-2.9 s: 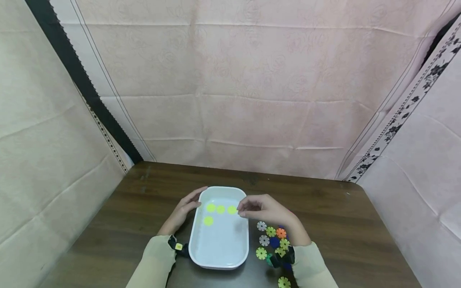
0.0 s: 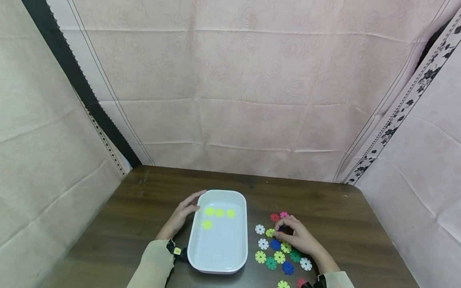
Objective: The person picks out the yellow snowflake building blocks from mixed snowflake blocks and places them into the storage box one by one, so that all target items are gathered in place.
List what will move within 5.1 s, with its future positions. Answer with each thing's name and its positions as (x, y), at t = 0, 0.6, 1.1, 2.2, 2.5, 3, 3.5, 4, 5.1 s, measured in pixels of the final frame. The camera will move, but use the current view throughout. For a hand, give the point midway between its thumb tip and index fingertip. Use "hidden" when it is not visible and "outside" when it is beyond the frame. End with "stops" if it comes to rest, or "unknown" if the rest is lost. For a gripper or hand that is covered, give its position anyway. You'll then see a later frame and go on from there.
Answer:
yellow snowflake block: (270, 233) (272, 231) (274, 228) (231, 221) (221, 224) (219, 226) stops
right hand: (274, 233) (275, 229) (276, 226) (231, 216) (219, 219) (216, 222) (216, 221) (215, 219) (225, 215)

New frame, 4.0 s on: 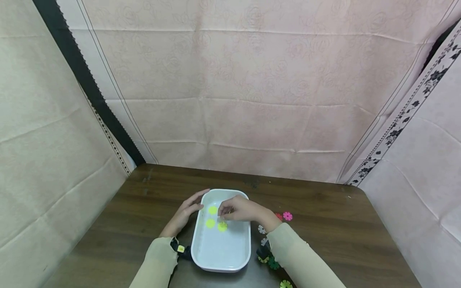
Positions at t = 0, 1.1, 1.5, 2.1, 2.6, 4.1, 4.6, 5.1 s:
right hand: (218, 218) (229, 214) (238, 215) (255, 222) (263, 242) (262, 256) (264, 256) (265, 251)

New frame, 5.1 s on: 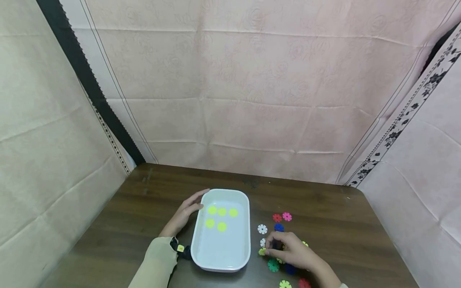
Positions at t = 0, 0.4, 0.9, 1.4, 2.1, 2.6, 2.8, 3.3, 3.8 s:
yellow snowflake block: (263, 251) (264, 249) (265, 243) (250, 227) (234, 225) stops
right hand: (265, 251) (265, 247) (265, 241) (249, 226) (230, 222) (230, 223) (230, 221) (228, 218) (228, 217)

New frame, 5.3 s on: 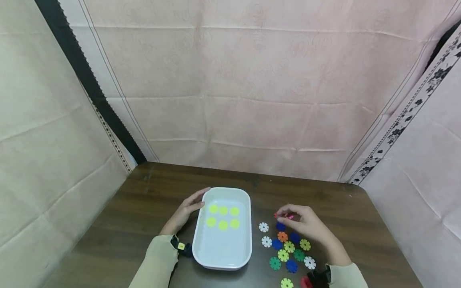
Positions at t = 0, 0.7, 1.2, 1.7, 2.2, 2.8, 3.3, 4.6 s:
yellow snowflake block: (305, 244) (305, 244) (305, 244) (306, 245) (310, 239) (303, 234) (283, 221) (213, 233)
right hand: (277, 218) (309, 241) (307, 243) (306, 244) (309, 239) (302, 234) (283, 220) (210, 230)

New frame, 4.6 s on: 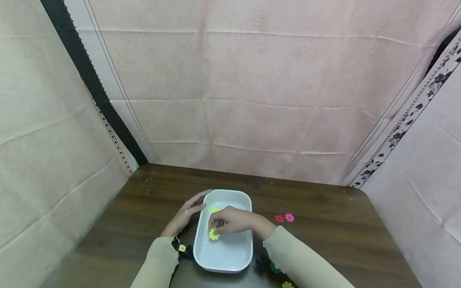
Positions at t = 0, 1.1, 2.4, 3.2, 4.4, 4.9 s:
right hand: (211, 232) (209, 230) (227, 231) (285, 239) (289, 248) (289, 247)

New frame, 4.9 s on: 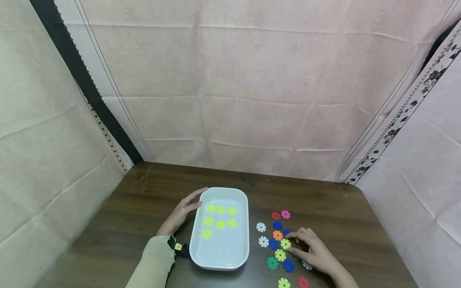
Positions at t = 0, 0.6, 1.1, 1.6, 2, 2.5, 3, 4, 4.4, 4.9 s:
yellow snowflake block: (285, 244) (286, 244) (288, 243) (290, 240) (287, 238) (276, 235) (262, 229) (222, 237) (220, 236) (220, 234)
right hand: (285, 244) (286, 245) (288, 243) (291, 238) (288, 235) (278, 232) (262, 226) (220, 234) (216, 233) (215, 229)

